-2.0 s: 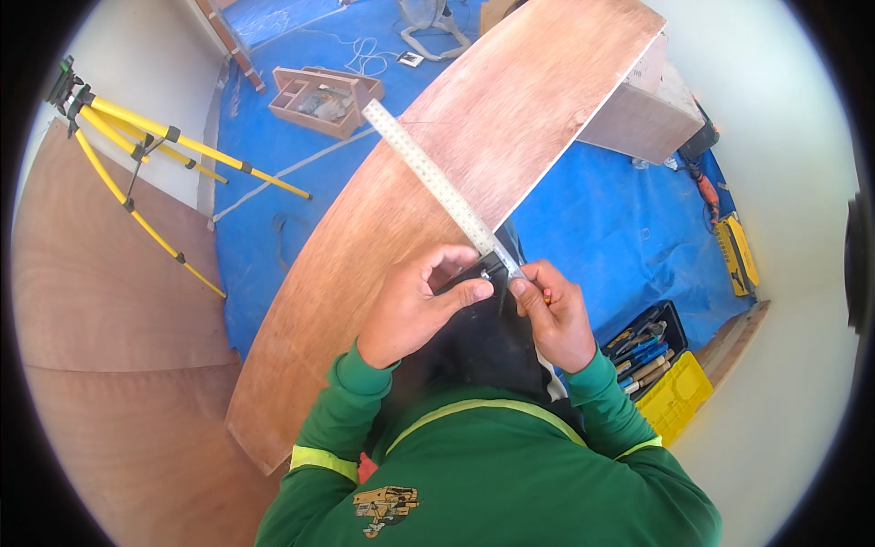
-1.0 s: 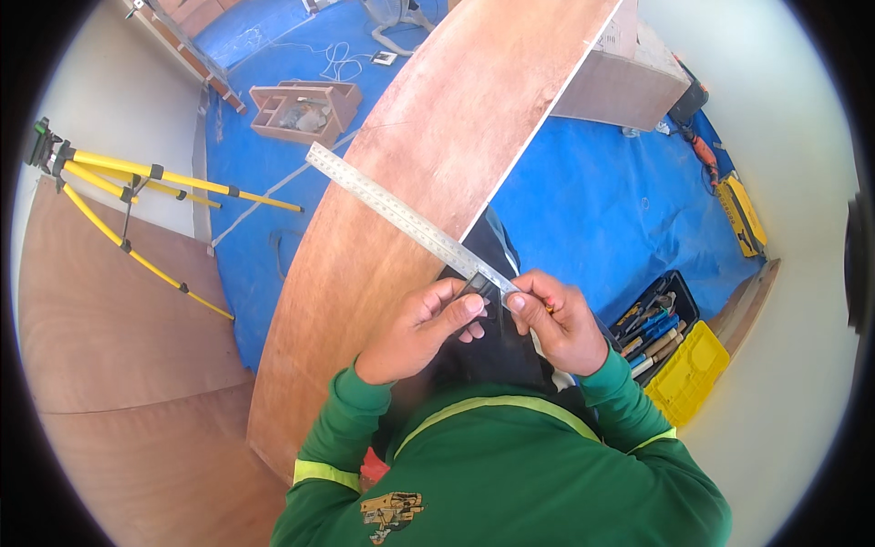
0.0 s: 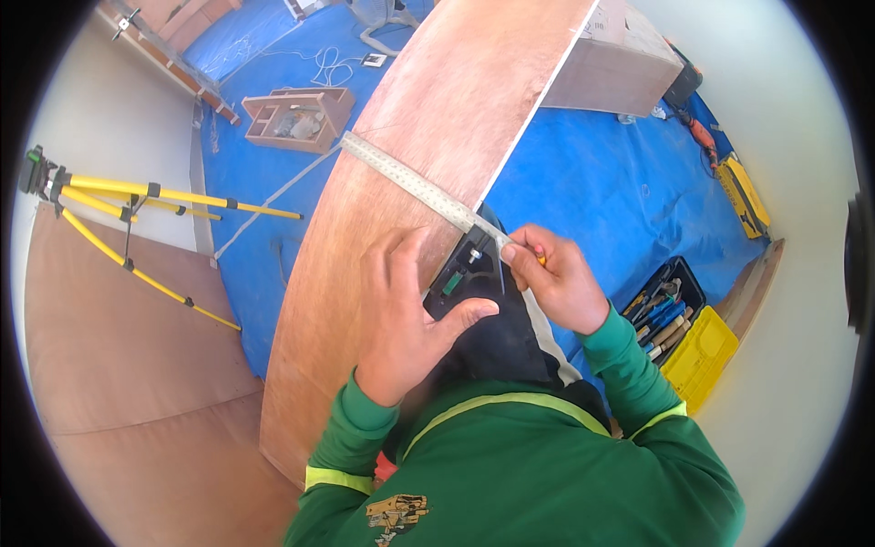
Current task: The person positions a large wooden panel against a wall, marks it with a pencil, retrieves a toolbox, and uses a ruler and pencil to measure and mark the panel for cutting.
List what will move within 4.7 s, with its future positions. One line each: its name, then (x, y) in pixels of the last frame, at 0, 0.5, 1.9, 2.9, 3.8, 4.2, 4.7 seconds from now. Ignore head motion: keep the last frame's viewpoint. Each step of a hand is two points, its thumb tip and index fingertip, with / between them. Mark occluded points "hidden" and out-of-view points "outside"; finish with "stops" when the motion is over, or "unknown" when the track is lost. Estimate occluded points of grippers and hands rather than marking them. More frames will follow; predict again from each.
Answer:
long plywood panel: (410, 185) (410, 185) (410, 185) (392, 152) (385, 149) (393, 142) (394, 140)
combination square: (437, 201) (443, 190) (434, 196) (435, 186) stops
yellow pencil: (541, 258) (547, 242) (549, 258) (568, 242) stops
left hand: (489, 303)/(430, 233) (471, 278)/(450, 200) (478, 283)/(449, 208) (486, 278)/(459, 206) (487, 282)/(458, 209) stops
right hand: (507, 251)/(509, 264) (515, 229)/(511, 241) (514, 246)/(512, 260) (535, 238)/(539, 251) stops

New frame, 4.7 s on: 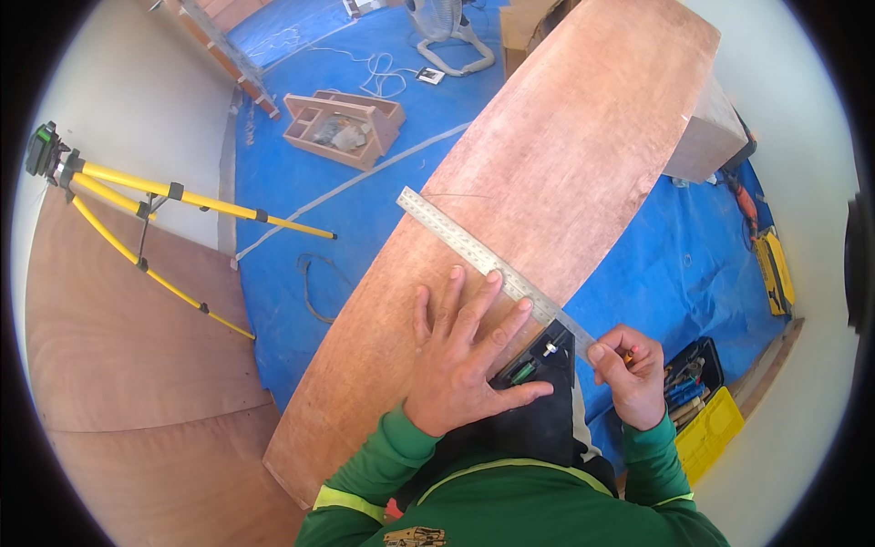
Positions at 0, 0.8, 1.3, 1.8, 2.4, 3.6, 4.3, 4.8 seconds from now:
long plywood panel: (485, 246) (494, 258) (509, 314) (514, 382) (505, 470) (489, 289) (477, 297) (496, 267)
combination square: (500, 272) (501, 288) (491, 391) (483, 454) (481, 504) (528, 287) (526, 285) (527, 297)
yellow pencil: (626, 358) hidden hidden (758, 423) (724, 523) (596, 242) (513, 157) (619, 362)
left hand: (536, 386)/(519, 308) (429, 275)/(368, 240) (447, 358)/(341, 283) (456, 412)/(346, 389) (474, 464)/(369, 477) (458, 260)/(404, 231) (461, 259)/(410, 218) (450, 242)/(412, 203)
right hand: (594, 347)/(596, 363) (607, 355)/(609, 371) (671, 355)/(668, 356) unknown

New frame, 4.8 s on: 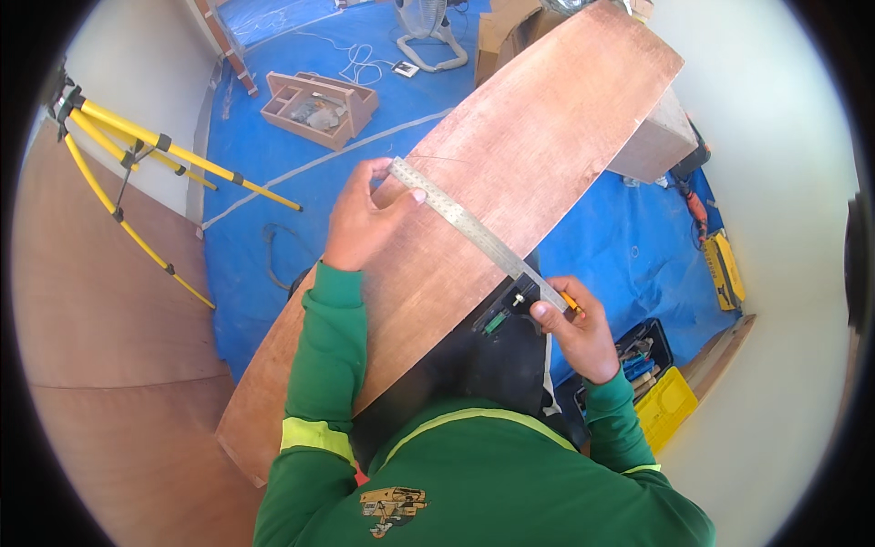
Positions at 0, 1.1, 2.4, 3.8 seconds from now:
left hand: (422, 194)/(391, 162) (428, 196)/(393, 158) (425, 203)/(386, 158) (455, 235)/(397, 166)
right hand: (540, 300)/(542, 291) (530, 287)/(531, 286) (524, 290)/(527, 289) (538, 300)/(537, 297)

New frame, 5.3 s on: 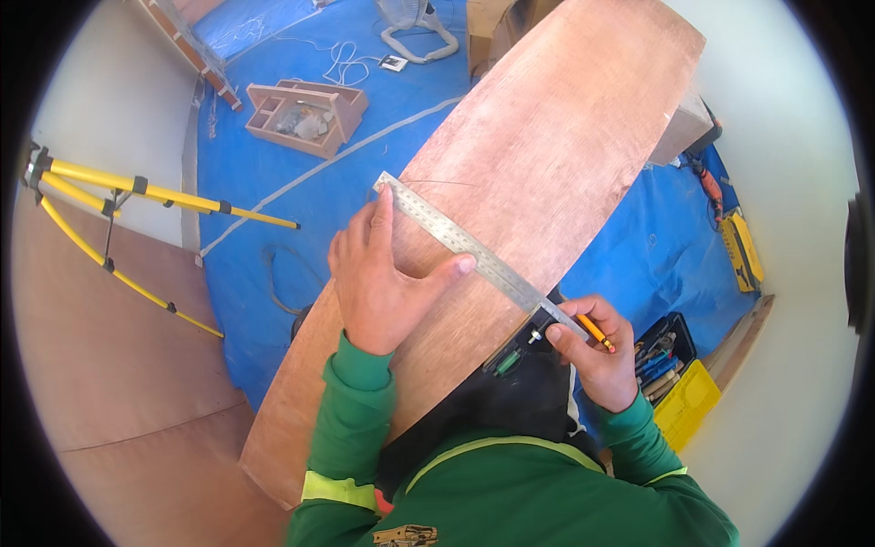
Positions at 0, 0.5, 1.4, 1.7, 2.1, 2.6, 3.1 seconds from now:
combination square: (487, 265) (492, 273) (495, 268) (496, 265) (498, 263) (492, 257) (600, 297)
yellow pencil: (593, 330) (593, 327) (433, 182) (422, 171) (444, 180) (637, 317) (674, 351)
left hand: (465, 265)/(383, 189) (457, 264)/(381, 192) (464, 260)/(387, 188) (466, 258)/(389, 188) (466, 257)/(388, 186) (452, 249)/(382, 184) (411, 236)/(341, 178)
right hand: (551, 331)/(558, 315) (549, 333)/(557, 317) (421, 187)/(422, 175) (414, 181)/(416, 167) (431, 192)/(434, 180) (612, 325)/(611, 313) (649, 345)/(639, 337)

